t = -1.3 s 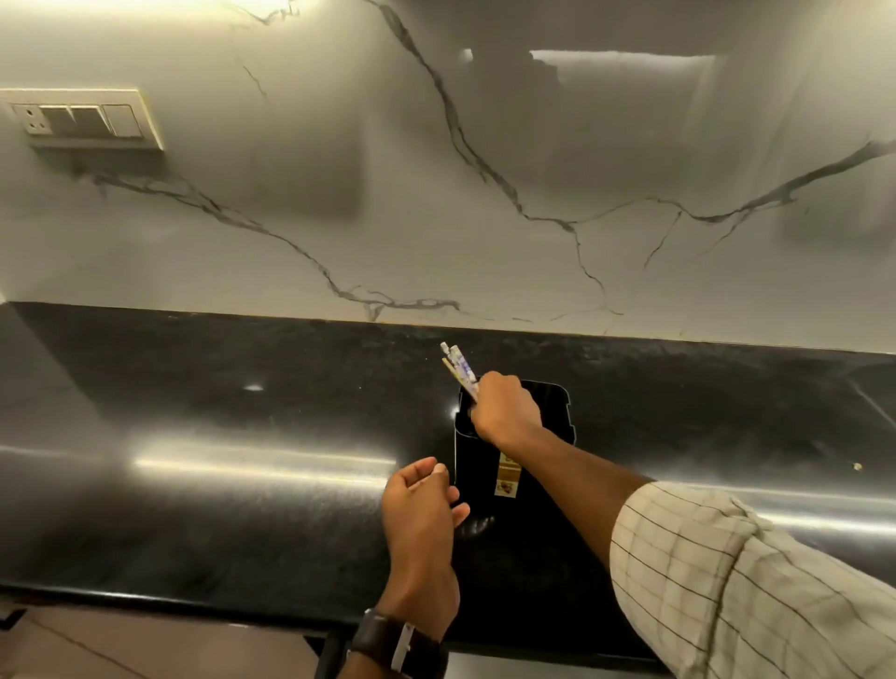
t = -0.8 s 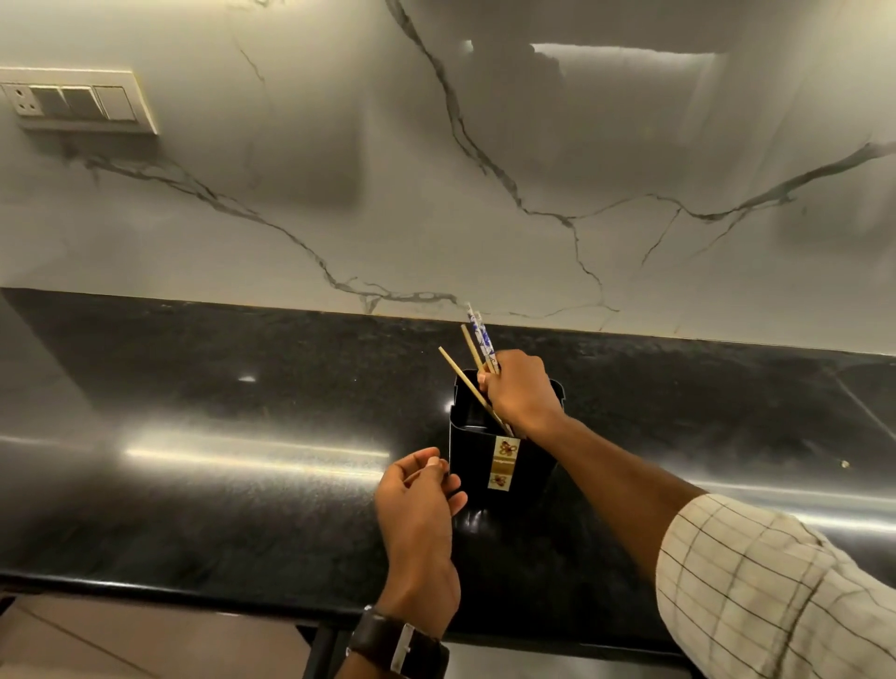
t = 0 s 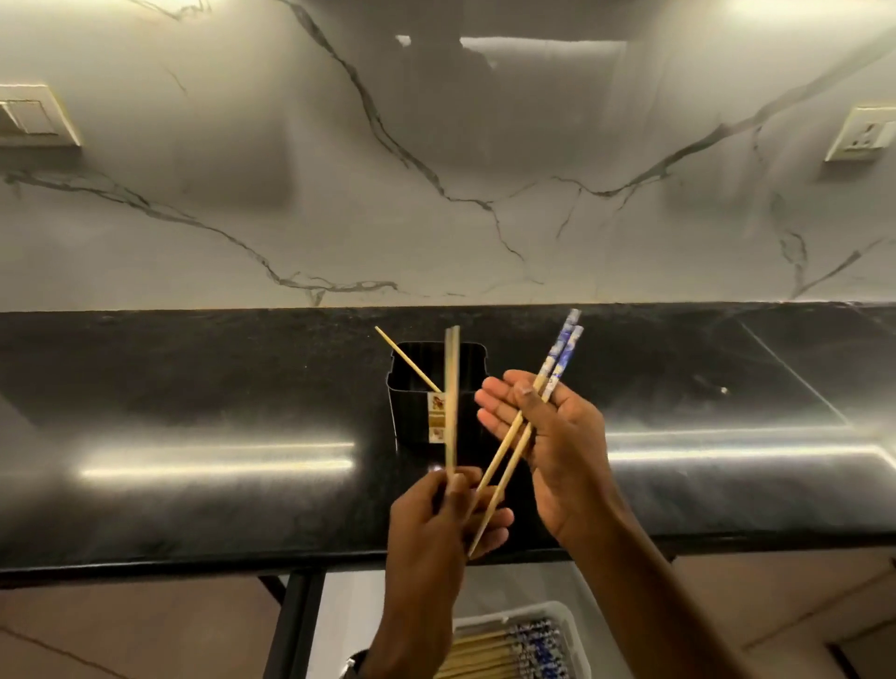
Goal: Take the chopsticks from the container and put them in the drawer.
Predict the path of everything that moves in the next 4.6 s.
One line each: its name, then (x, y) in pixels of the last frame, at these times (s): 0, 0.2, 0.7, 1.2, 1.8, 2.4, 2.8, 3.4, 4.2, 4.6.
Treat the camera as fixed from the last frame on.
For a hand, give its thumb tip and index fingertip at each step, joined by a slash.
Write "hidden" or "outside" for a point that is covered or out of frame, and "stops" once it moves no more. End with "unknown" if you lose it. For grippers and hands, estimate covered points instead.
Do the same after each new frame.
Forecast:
bunch of wooden chopsticks with blue-white ends: (515, 431) (597, 447) (469, 563) (440, 573) (437, 661) outside outside hidden hidden hidden
single wooden chopstick with blue-white end: (423, 375) (423, 375) (423, 375) (423, 375) (423, 375) (423, 375) (423, 375) (423, 375) (482, 321) (516, 510)
left hand: (453, 484)/(474, 483) (452, 544)/(477, 525) (452, 541)/(478, 520) (453, 597)/(474, 578) (439, 650)/(459, 644) (419, 675)/(426, 656) (446, 670)/(454, 656) (418, 539)/(437, 536) (410, 409)/(416, 408) (434, 504)/(449, 495)
right hand: (529, 389)/(513, 376) (599, 435)/(574, 410) (495, 601)/(479, 557) (539, 627)/(491, 622) outside (544, 669)/(542, 665) (543, 661)/(538, 657) (454, 360)/(444, 357) (469, 327)/(468, 325) (529, 506)/(511, 521)

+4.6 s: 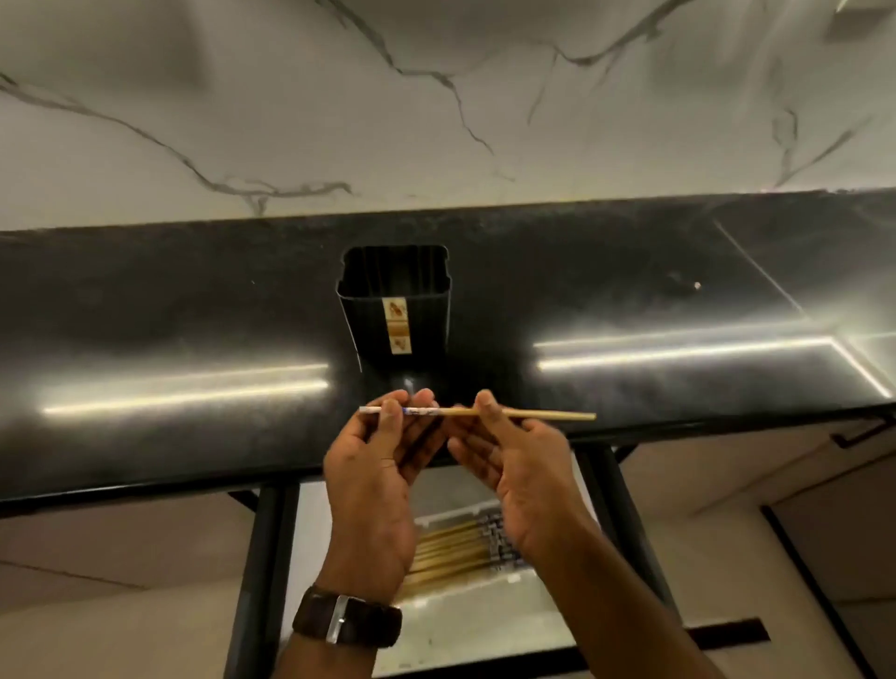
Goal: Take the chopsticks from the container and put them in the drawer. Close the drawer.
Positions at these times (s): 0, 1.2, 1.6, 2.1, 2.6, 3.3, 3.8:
single wooden chopstick with blue-white end: (476, 413) (447, 566) hidden hidden hidden hidden hidden
kitchen drawer with black handle: (455, 574) (455, 574) (455, 574) (455, 574) (455, 574) (447, 510) (441, 489)
left hand: (389, 413)/(406, 403) (403, 570)/(403, 573) (406, 561)/(426, 563) outside outside (407, 534)/(409, 527) (365, 482)/(397, 476)
right hand: (490, 407)/(472, 424) (473, 562)/(458, 562) (519, 559)/(512, 572) outside (503, 668)/(492, 659) (485, 520)/(476, 519) (480, 478)/(474, 477)

